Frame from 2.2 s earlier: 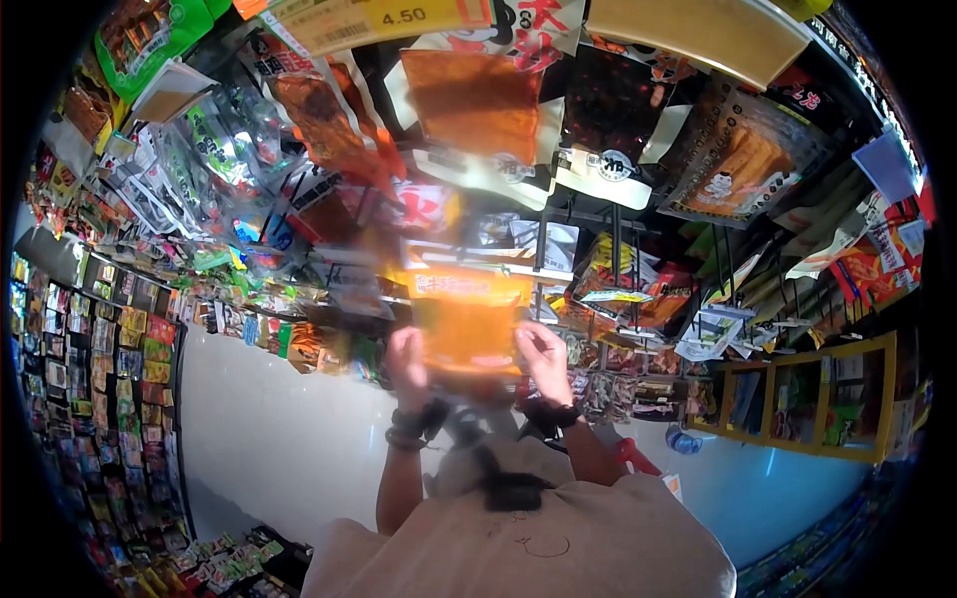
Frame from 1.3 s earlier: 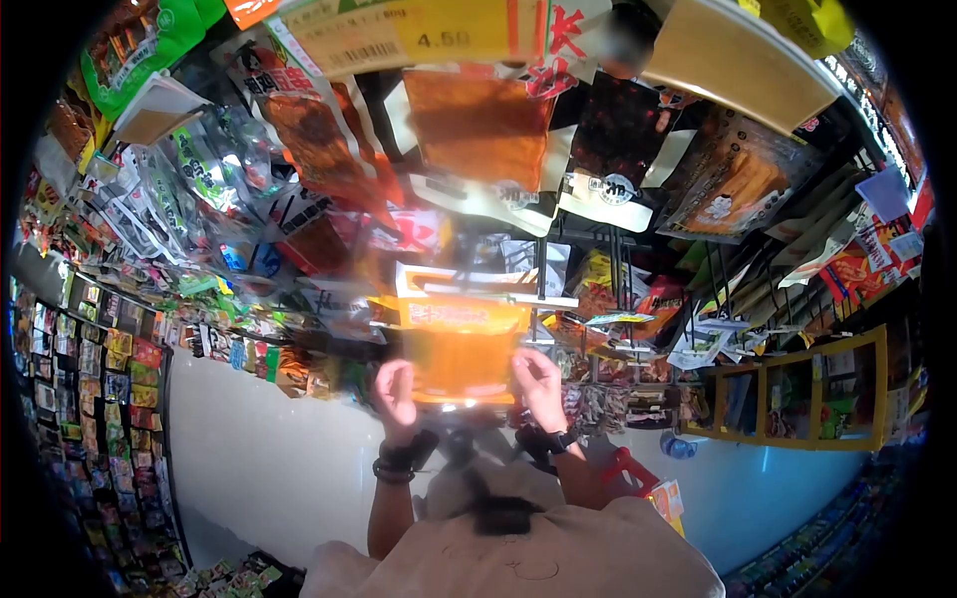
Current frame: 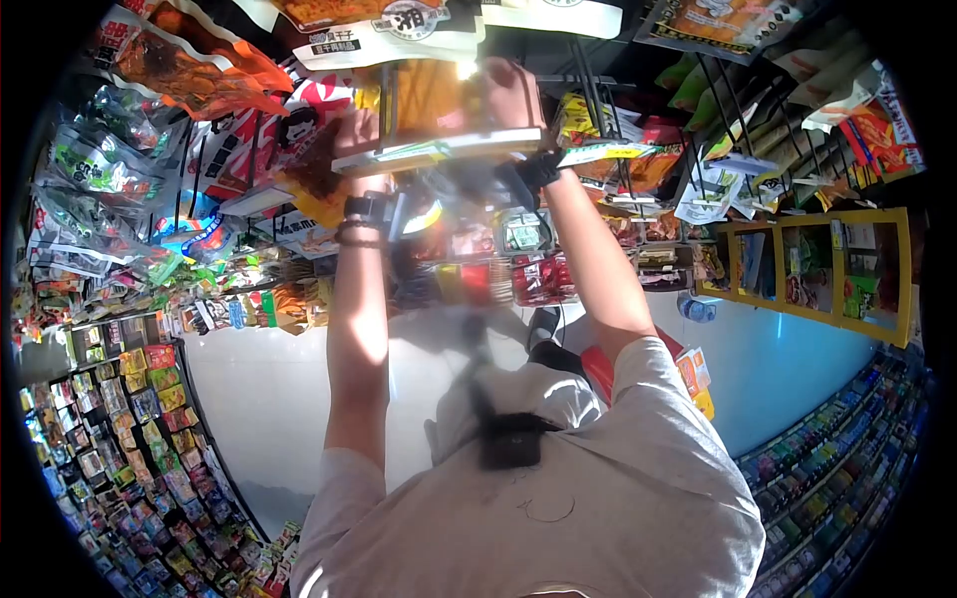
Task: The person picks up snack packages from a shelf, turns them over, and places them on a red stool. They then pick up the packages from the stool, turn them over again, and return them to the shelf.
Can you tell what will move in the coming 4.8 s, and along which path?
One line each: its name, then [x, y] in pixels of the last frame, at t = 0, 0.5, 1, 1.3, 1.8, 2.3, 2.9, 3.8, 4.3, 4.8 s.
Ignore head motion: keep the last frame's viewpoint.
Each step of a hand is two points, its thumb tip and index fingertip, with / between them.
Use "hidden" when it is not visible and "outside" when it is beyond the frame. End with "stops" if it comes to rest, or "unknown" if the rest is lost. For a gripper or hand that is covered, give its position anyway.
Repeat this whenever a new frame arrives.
orange snack packet with white top: [431, 102] [410, 105] stops
orange snack packet with white top: [692, 371] [692, 371] [692, 371] [692, 371] [692, 371] [687, 388] [696, 387] [739, 450] [614, 501] [463, 497]
left hand: [375, 126]/[367, 116] [428, 311]/[428, 297] [537, 365]/[540, 356] [577, 371]/[579, 363] [634, 420]/[633, 414] [651, 386]/[649, 376] [664, 378]/[663, 377] [687, 459]/[688, 455] [614, 496]/[621, 485] [453, 495]/[457, 485]
right hand: [482, 77]/[490, 60] [586, 324]/[581, 318] [591, 427]/[589, 419] [608, 448]/[608, 441] [659, 444]/[658, 439] [683, 414]/[689, 411] [679, 415]/[676, 415] [738, 493]/[740, 491] [646, 549]/[649, 550] [492, 570]/[496, 570]

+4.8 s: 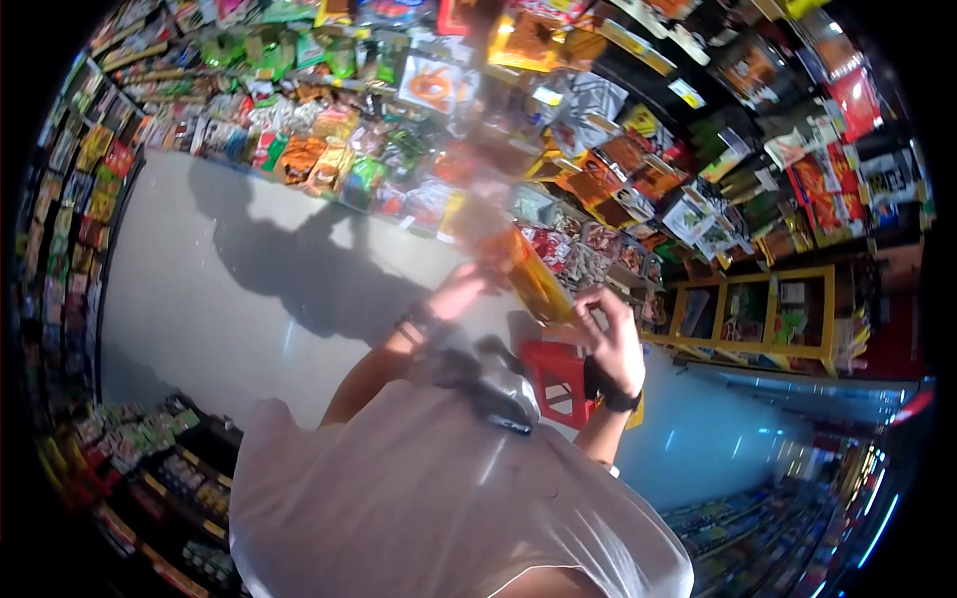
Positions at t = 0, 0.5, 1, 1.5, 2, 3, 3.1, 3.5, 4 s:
orange snack packet with white top: [522, 265] [497, 235] [569, 154] [583, 114] [583, 80] [590, 71] [591, 68] [605, 59] [601, 65]
left hand: [493, 278]/[504, 268] [462, 245]/[471, 241] [532, 166]/[533, 166] [558, 96]/[557, 101] [551, 64]/[549, 66] [557, 52]/[555, 55] [558, 50]/[557, 52] [571, 37]/[577, 35] [557, 42]/[561, 46]
right hand: [579, 308]/[583, 308] [549, 255]/[547, 248] [620, 187]/[621, 186] [613, 136]/[608, 133] [615, 98]/[613, 95] [622, 90]/[617, 87] [623, 87]/[618, 84] [632, 75]/[632, 67] [633, 65]/[630, 67]

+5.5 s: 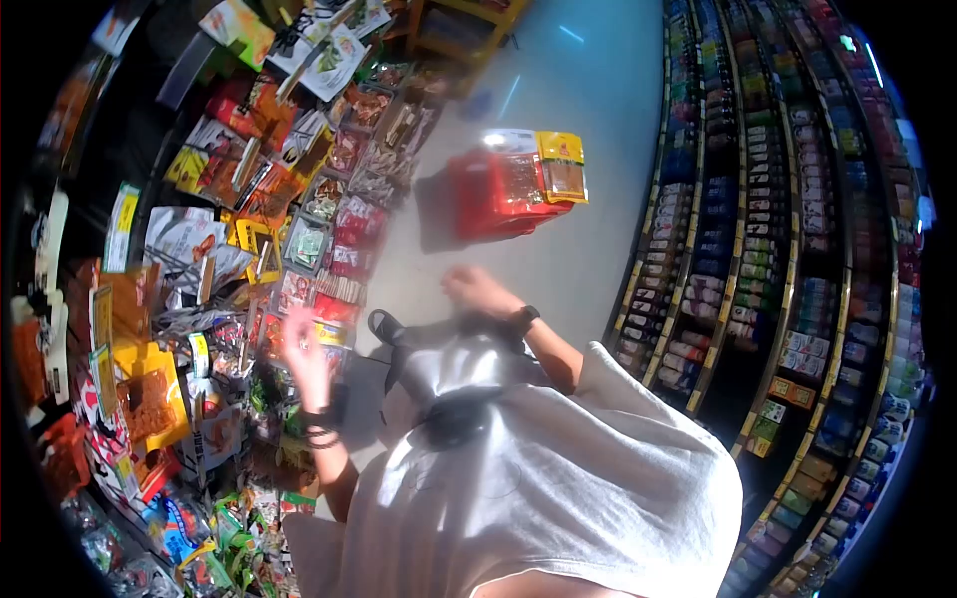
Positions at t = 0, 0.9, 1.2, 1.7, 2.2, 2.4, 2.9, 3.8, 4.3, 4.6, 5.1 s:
yellow snack packet with green stripe: [562, 167] [563, 163] [565, 164] [560, 164] [502, 189] [439, 214] [325, 267] [297, 255] [279, 217] [231, 240] [179, 305]
left hand: [309, 324]/[305, 306] [552, 184]/[547, 184] [560, 188]/[554, 179] [549, 191]/[536, 182] [505, 223]/[500, 214] [450, 261]/[444, 248] [343, 322]/[338, 311] [330, 299]/[327, 300] [301, 262]/[274, 257] [259, 290]/[232, 292] [194, 352]/[184, 357]
right hand: [447, 281]/[443, 284] [578, 185]/[585, 182] [582, 188]/[580, 187] [583, 176]/[580, 178] [535, 193]/[526, 195] [479, 209]/[478, 215] [367, 260]/[379, 265] [358, 243]/[377, 244] [324, 191]/[331, 201] [261, 206]/[257, 213] [198, 273]/[197, 272]

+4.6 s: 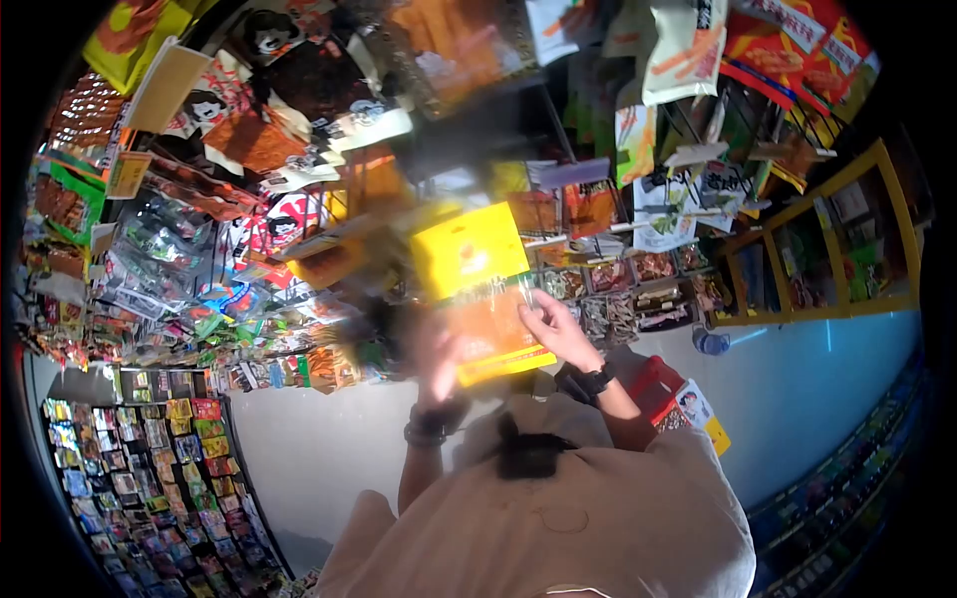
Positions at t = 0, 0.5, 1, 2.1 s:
yellow snack packet with green stripe: [483, 295] [411, 277] [393, 256] [396, 245]
left hand: [462, 339]/[447, 314] [386, 309]/[377, 300] [366, 279]/[359, 273] [372, 269]/[367, 260]
right hand: [521, 311]/[515, 307] [444, 286]/[444, 282] [428, 269]/[426, 256] [422, 253]/[426, 252]

